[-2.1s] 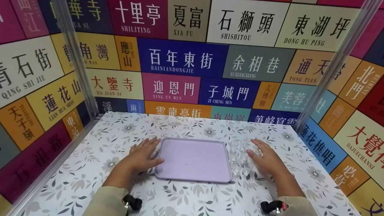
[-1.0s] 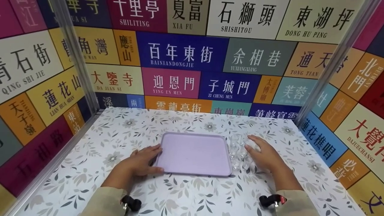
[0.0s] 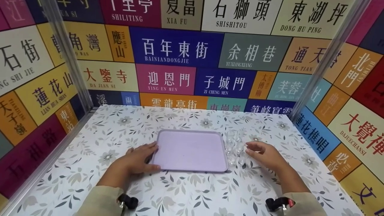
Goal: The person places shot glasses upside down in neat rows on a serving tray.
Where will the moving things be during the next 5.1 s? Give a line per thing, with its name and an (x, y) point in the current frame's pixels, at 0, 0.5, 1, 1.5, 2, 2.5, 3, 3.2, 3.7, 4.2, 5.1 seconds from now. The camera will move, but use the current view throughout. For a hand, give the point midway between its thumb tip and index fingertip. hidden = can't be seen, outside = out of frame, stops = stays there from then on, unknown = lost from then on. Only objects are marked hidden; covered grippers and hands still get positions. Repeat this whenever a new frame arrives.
clear shot glass: (242, 160) (242, 160) (242, 159) (244, 152) (239, 142) (220, 135) (194, 130) (185, 130) (168, 135) (166, 147) (165, 152)
right hand: (250, 144) (246, 155) (244, 157) (248, 149) (242, 140) (223, 131) (197, 129) (189, 129) (175, 132) (169, 140) (176, 137)

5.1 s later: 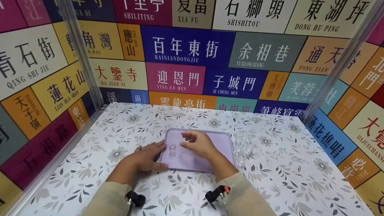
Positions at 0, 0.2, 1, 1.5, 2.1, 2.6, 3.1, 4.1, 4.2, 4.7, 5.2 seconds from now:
clear shot glass: (248, 149) (248, 149) (248, 149) (248, 149) (248, 149) (249, 149) (250, 145) (228, 125) (222, 124) (199, 125) (190, 133)
right hand: (185, 137) (194, 132) (236, 127) (252, 131) (252, 139) (251, 147) (252, 143) (229, 123) (225, 123) (205, 120) (192, 127)

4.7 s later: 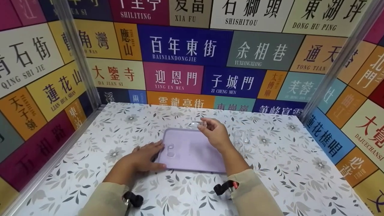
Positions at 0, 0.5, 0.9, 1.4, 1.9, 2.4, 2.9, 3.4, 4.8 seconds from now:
clear shot glass: (197, 125) (188, 133) (184, 143) stops
right hand: (203, 120) (190, 127) (187, 136) (185, 137) (189, 132) (215, 121) (234, 118) (249, 120) (248, 136)

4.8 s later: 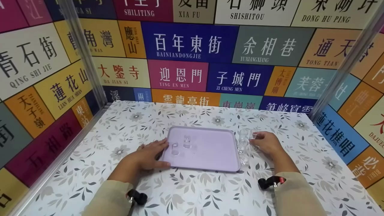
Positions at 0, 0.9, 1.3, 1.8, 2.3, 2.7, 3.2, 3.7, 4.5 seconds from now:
clear shot glass: (252, 137) (250, 125) (236, 122) (215, 122) (199, 124) (195, 132) (197, 143) (195, 148) (194, 150)
right hand: (255, 134) (253, 121) (238, 118) (217, 120) (205, 121) (203, 126) (199, 136) (197, 141) (201, 135)

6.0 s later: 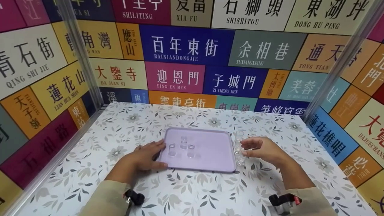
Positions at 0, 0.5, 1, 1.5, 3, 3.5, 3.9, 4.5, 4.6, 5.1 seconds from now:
clear shot glass: (240, 160) (240, 160) (241, 158) (242, 154) (215, 123) (210, 124) (205, 135) (201, 142) stops
right hand: (245, 145) (244, 156) (245, 161) (245, 157) (221, 121) (212, 120) (209, 127) (204, 135) stops

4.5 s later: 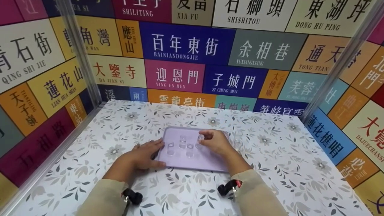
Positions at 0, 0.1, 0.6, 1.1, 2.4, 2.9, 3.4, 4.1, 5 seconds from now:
clear shot glass: (238, 137) (238, 137) (238, 137) (238, 137) (238, 137) (238, 137) (238, 137) (238, 139) (241, 129)
right hand: (203, 135) (203, 135) (202, 135) (204, 132) (239, 119) (245, 124) (243, 131) (240, 136) (241, 126)

